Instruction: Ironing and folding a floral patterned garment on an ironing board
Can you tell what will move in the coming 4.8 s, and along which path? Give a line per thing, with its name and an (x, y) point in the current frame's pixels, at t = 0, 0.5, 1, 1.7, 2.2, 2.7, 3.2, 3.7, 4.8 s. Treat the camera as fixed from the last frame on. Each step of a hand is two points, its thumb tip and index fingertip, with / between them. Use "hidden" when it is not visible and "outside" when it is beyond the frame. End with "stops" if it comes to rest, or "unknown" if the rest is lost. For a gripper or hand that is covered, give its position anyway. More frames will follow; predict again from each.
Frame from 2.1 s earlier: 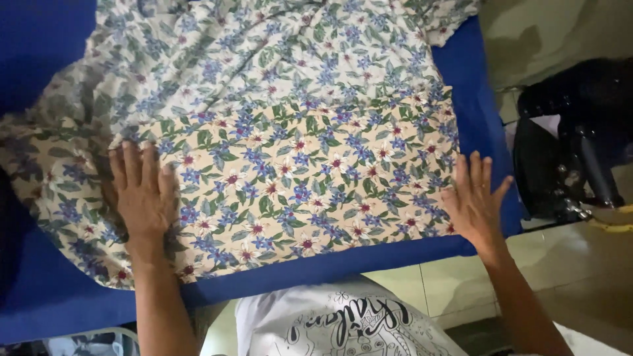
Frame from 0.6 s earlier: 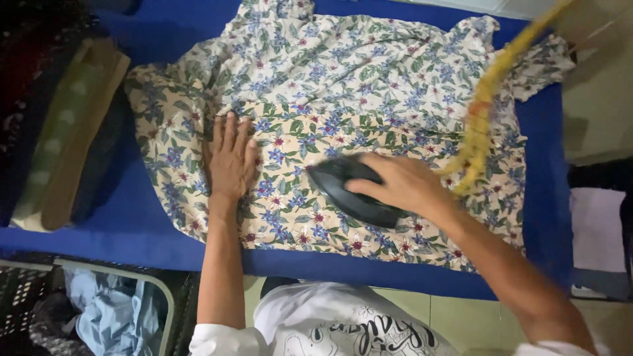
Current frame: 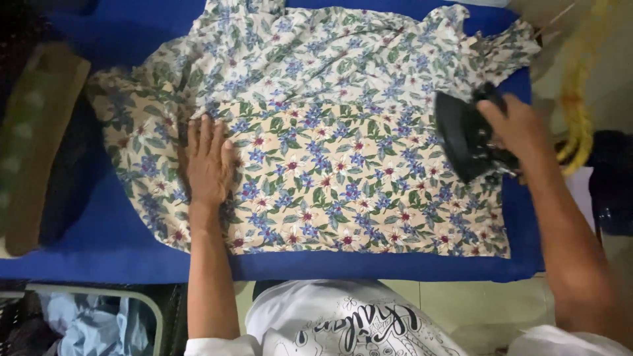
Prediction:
black steam iron with yellow hose: (473, 136) (474, 155) (323, 136) (386, 217) (448, 139) (457, 232) (498, 134) (484, 223) (556, 170)
left hand: (227, 148)/(221, 121) (229, 145)/(219, 117) (210, 183)/(200, 160) (201, 190)/(191, 163) (198, 188)/(191, 162) (204, 191)/(194, 161) (202, 189)/(194, 161) (188, 194)/(184, 163) (196, 204)/(191, 172)
right hand: (483, 101)/(495, 111) (484, 135)/(489, 144) (318, 126)/(326, 99) (394, 216)/(404, 202) (458, 121)/(464, 117) (471, 239)/(477, 225) (516, 96)/(518, 123) (501, 224)/(505, 208) (573, 132)/(582, 156)

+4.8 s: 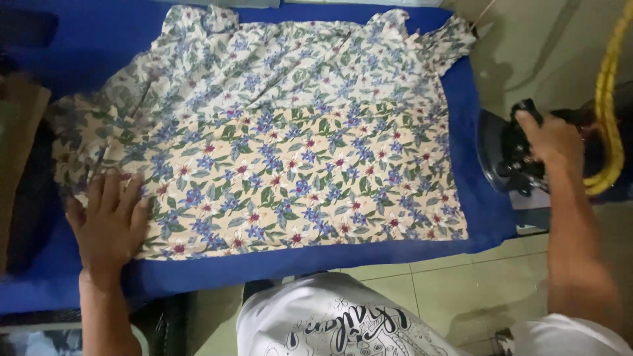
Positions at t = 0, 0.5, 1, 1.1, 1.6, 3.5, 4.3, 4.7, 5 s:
floral patterned garment: (272, 138) (272, 138) (285, 143) (284, 145) (256, 194) (281, 204) (143, 190) (137, 196) (162, 202)
black steam iron with yellow hose: (512, 150) (549, 178) (542, 178) stops
left hand: (142, 206)/(137, 175) (138, 205)/(133, 176) (121, 228)/(130, 208) (114, 263)/(120, 240) (45, 295)/(59, 274) (71, 241)/(64, 228) (34, 269)/outside outside outside
right hand: (519, 111)/(536, 135) (570, 145)/(586, 158) (448, 184)/(446, 177) (462, 202)/(456, 199) (458, 240)/(461, 238) (396, 141)/(391, 129) (100, 197)/(111, 199) (132, 175)/(149, 186) (157, 134)/(149, 127)

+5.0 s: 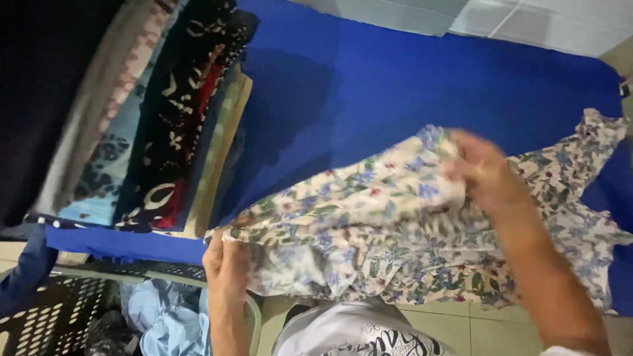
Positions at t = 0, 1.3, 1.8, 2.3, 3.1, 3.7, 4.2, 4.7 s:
floral patterned garment: (415, 227) (448, 231) (436, 202) (429, 233) (443, 232) (465, 228) (496, 225) (480, 223)
left hand: (236, 234)/(251, 230) (300, 213)/(303, 201) unknown
right hand: (429, 169)/(428, 163) (604, 212)/(602, 215) outside (618, 298)/(602, 286) outside outside outside outside

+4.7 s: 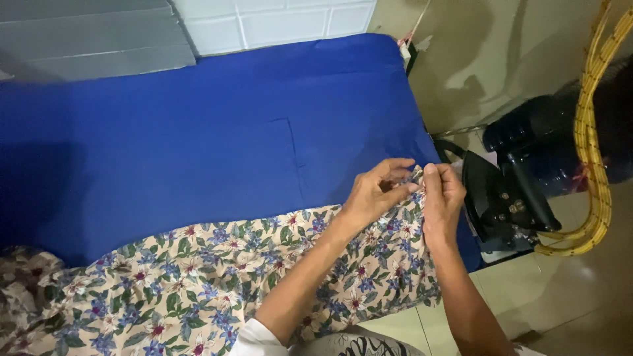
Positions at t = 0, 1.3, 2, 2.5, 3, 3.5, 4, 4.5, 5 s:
floral patterned garment: (228, 282) (297, 245) (287, 257) (279, 290) (259, 267) (239, 245) (239, 256) (241, 256) (237, 265)
left hand: (416, 188)/(417, 163) (87, 273)/(83, 262) (63, 320)/(46, 318) outside unknown

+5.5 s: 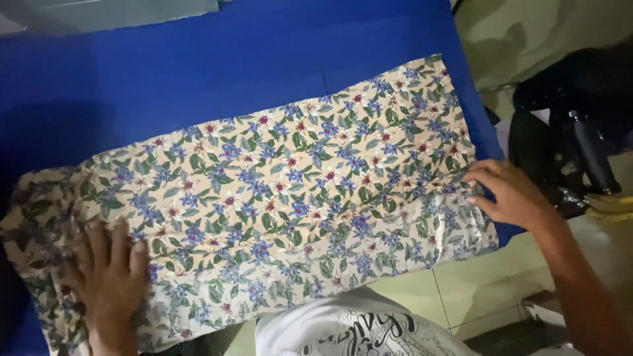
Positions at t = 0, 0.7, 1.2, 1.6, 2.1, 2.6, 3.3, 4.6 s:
black steam iron with yellow hose: (556, 158) (556, 158) (556, 158) (556, 159) (489, 171) (437, 79) (357, 107) (201, 147)
left hand: (145, 246)/(127, 232) (147, 247)/(139, 239) (145, 250)/(137, 243) (143, 248)/(128, 234) (134, 251)/(114, 222) (130, 252)/(112, 225) (122, 255)/(105, 225) (60, 171)/(52, 153)
right hand: (469, 195)/(465, 180) (496, 214)/(503, 213) (516, 223)/(524, 224) (577, 127)/(583, 133) (499, 146)/(504, 146) (433, 45)/(446, 55) (343, 95)/(360, 91) (158, 136)/(193, 131)

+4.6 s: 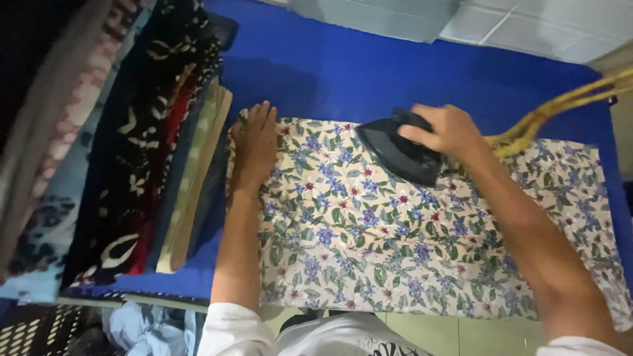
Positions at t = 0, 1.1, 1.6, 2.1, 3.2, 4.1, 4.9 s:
black steam iron with yellow hose: (404, 148) (411, 268) (475, 144) (503, 280) (599, 287) (612, 257) (527, 235)
left hand: (278, 125)/(276, 108) (283, 198)/(283, 169) (284, 201)/(284, 171) (315, 202)/(319, 179) (375, 218)/(353, 189) (379, 216)/(357, 188) (388, 233)/(354, 201)
right hand: (398, 128)/(417, 134) (413, 273)/(419, 251) (481, 116)/(492, 123) (526, 286)/(526, 274) (627, 291)/(628, 284) outside (586, 256)/(594, 245)

